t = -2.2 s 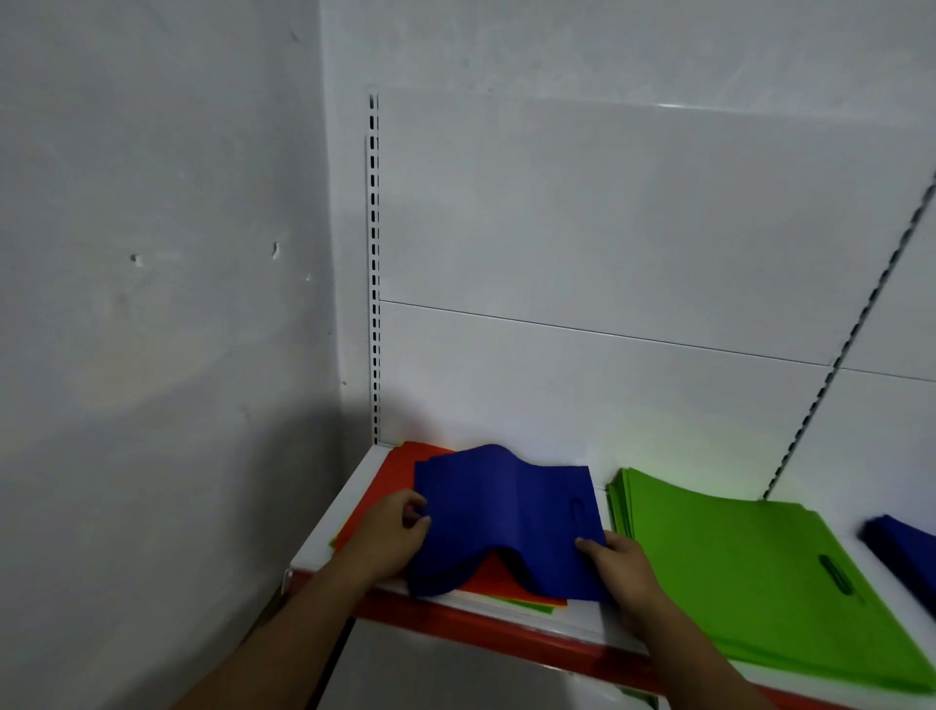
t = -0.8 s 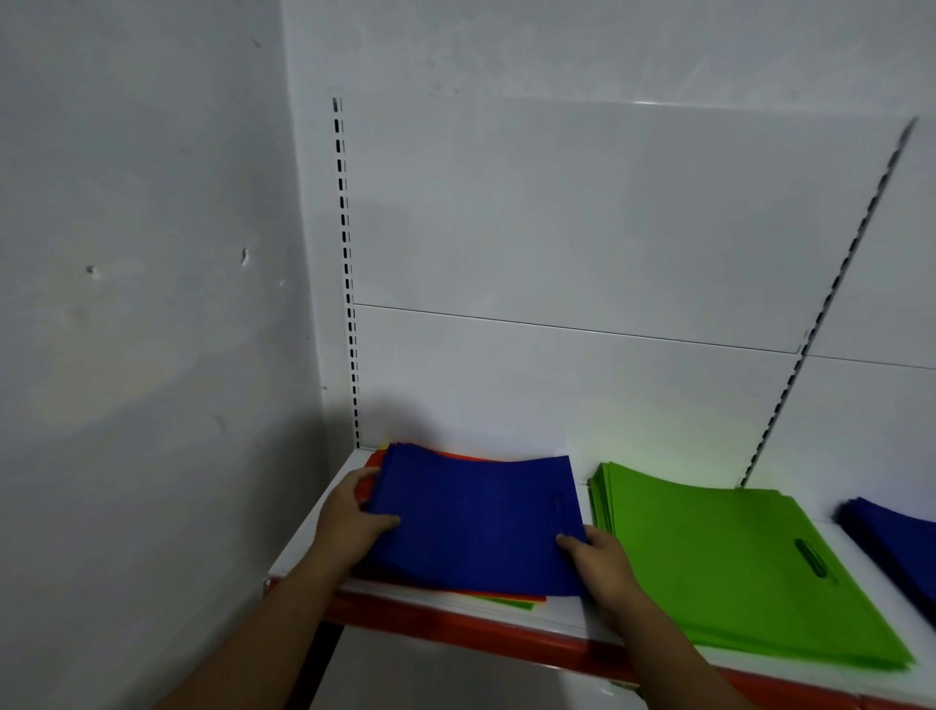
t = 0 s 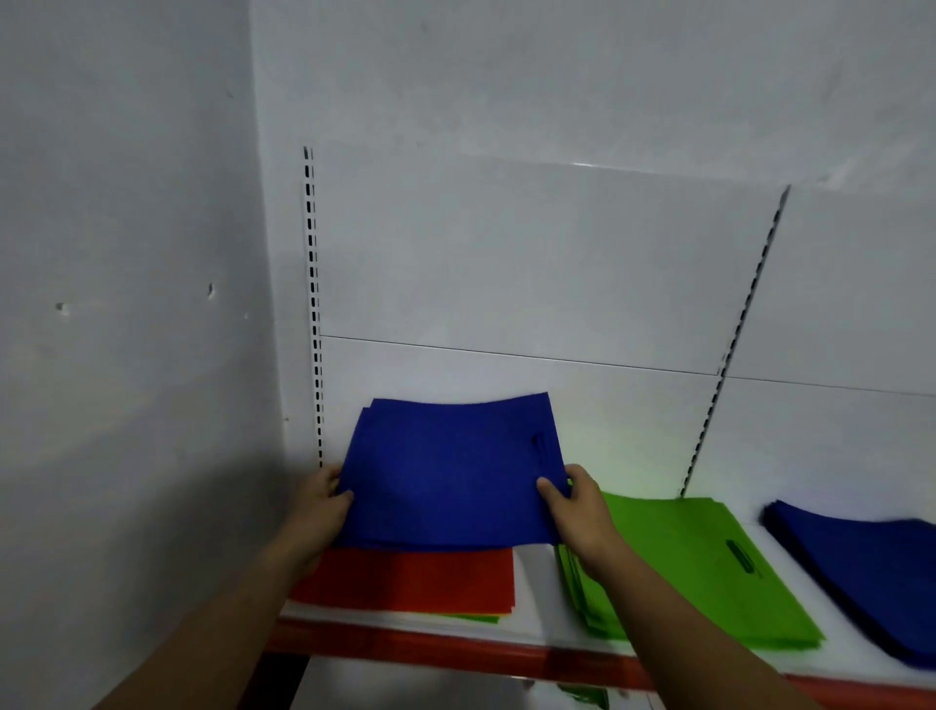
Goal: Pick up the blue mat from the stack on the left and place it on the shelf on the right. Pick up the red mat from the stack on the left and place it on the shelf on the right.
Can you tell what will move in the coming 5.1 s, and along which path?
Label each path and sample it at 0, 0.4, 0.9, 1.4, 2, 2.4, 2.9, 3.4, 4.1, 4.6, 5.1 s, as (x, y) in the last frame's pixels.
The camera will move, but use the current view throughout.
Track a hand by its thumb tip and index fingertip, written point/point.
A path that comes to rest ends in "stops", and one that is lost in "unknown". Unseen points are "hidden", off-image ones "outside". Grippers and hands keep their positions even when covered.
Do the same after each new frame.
blue fabric mats with handle slot: (453, 474) (582, 487) outside outside outside (823, 552) (780, 585) (770, 583) (779, 568) (845, 551) (845, 551)
left hand: (346, 495)/(353, 468) (485, 494)/(499, 471) (916, 584)/outside outside outside (877, 561)/(876, 533) (861, 604)/(837, 573) (835, 597)/(815, 581) (893, 585)/(836, 567) (851, 617)/(777, 575) outside
right hand: (542, 477)/(546, 477) (708, 511)/(712, 515) outside outside outside outside outside outside outside outside/(907, 548) outside/(560, 686)

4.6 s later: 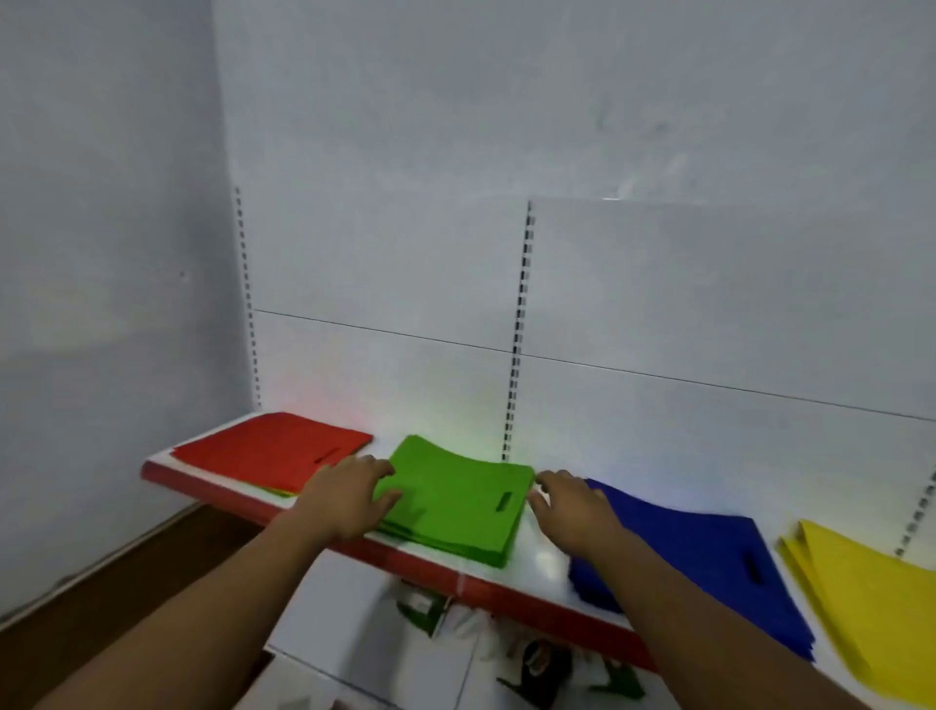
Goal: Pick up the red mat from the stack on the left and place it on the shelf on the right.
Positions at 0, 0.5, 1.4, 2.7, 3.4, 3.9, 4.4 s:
red fabric mats with handle slot: (272, 447) (272, 447) (272, 447) (289, 474) (292, 465) (353, 439) (601, 553)
left hand: (403, 491)/(393, 470) outside (116, 431)/(122, 425) (194, 436)/(201, 426) (200, 433)/(210, 423) (250, 416)/(259, 403) (485, 487)/(500, 471)
right hand: (530, 489)/(538, 480) (180, 500)/(201, 495) (266, 438)/(289, 443) (301, 476)/(308, 473) (309, 451)/(307, 446) (355, 440)/(361, 435) (647, 625)/(659, 615)

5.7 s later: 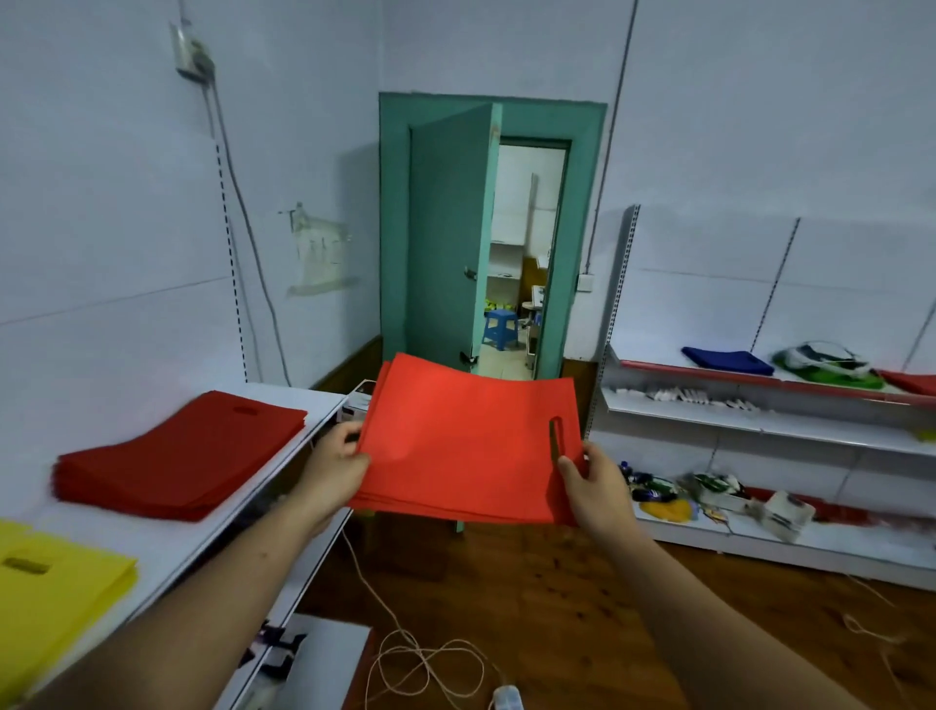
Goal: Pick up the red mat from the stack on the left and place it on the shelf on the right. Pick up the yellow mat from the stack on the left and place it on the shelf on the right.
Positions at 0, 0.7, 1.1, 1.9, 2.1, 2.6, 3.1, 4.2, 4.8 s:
red fabric mats with handle slot: (468, 444) (384, 379) (244, 392) (225, 425) (223, 429) (225, 428) (243, 418) hidden hidden
left hand: (362, 460)/(374, 427) (302, 411)/(322, 390) (147, 452)/(154, 424) (174, 473)/(155, 466) (154, 479)/(112, 491) (156, 480)/(158, 463) (147, 411)/(105, 421) unknown
right hand: (562, 450)/(563, 443) (443, 365)/(432, 368) (306, 368)/(296, 373) (261, 402)/(251, 400) (262, 399)/(245, 401) (260, 400)/(246, 399) (217, 363)/(205, 366) unknown

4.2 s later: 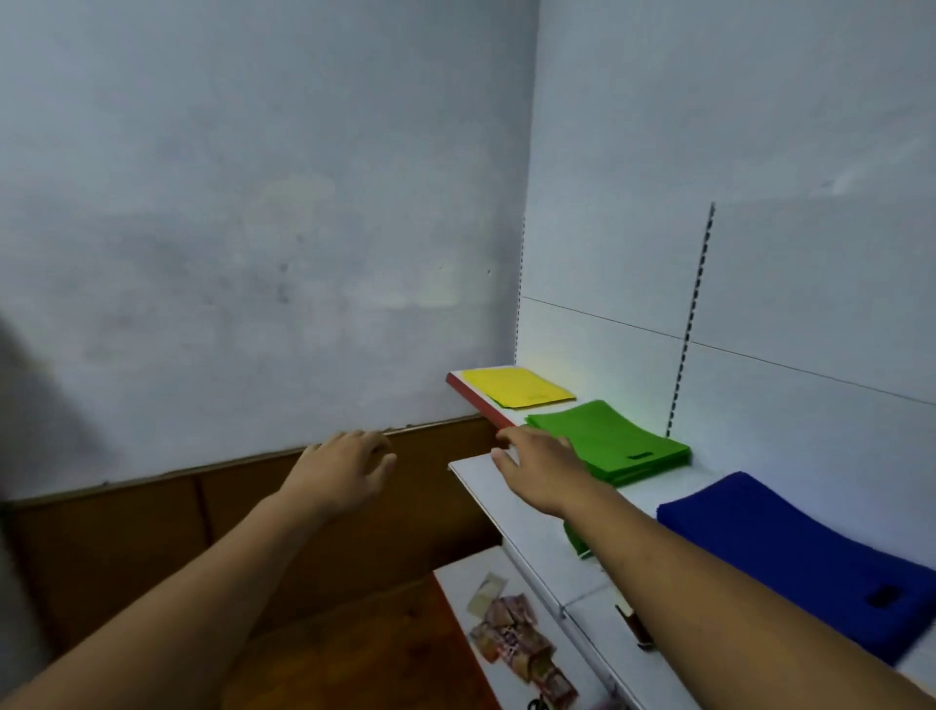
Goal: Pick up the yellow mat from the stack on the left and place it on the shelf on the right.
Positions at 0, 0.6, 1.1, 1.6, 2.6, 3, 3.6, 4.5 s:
left hand: (396, 454)/(391, 443) (391, 378)/(384, 370) (378, 348)/(376, 344) (442, 333)/(443, 330) (474, 373)/(476, 374) (480, 371)/(487, 370) stops
right hand: (494, 448)/(498, 434) (460, 380)/(466, 373) (443, 357)/(453, 353) (494, 348)/(507, 349) (531, 398)/(535, 409) (529, 396)/(539, 403) (529, 402)/(530, 400) (530, 393)/(530, 396)

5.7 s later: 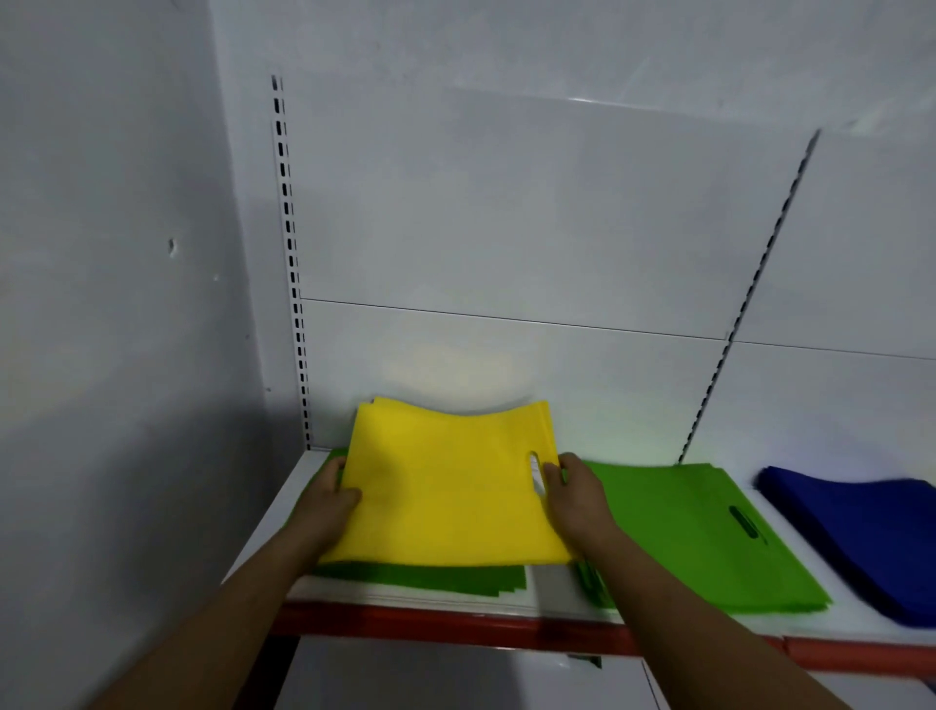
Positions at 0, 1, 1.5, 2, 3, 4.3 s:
yellow fabric mats with handle slot: (450, 485) outside outside outside outside outside
left hand: (357, 489)/(357, 459) outside outside outside outside outside
right hand: (549, 464)/(547, 474) outside unknown

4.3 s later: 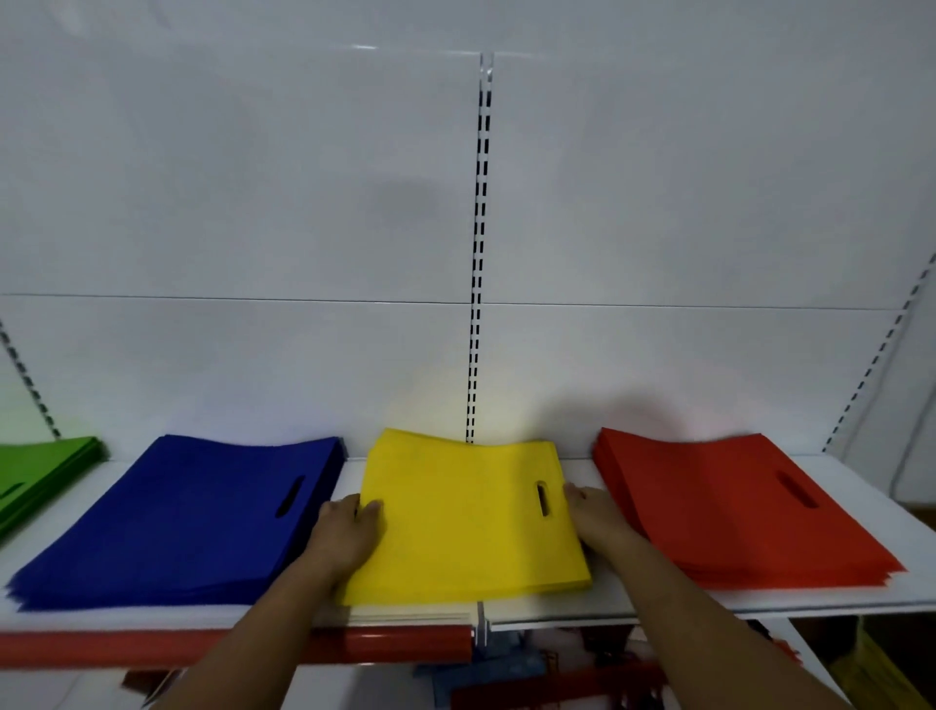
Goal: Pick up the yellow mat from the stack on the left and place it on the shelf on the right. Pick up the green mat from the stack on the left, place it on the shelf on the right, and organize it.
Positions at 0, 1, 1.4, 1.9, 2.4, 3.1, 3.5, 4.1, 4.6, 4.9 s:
yellow fabric mats with handle slot: (462, 515) hidden hidden hidden hidden hidden hidden outside stops
left hand: (374, 502)/(362, 504) outside unknown
right hand: (566, 485)/(562, 510) outside outside outside outside outside outside outside outside outside

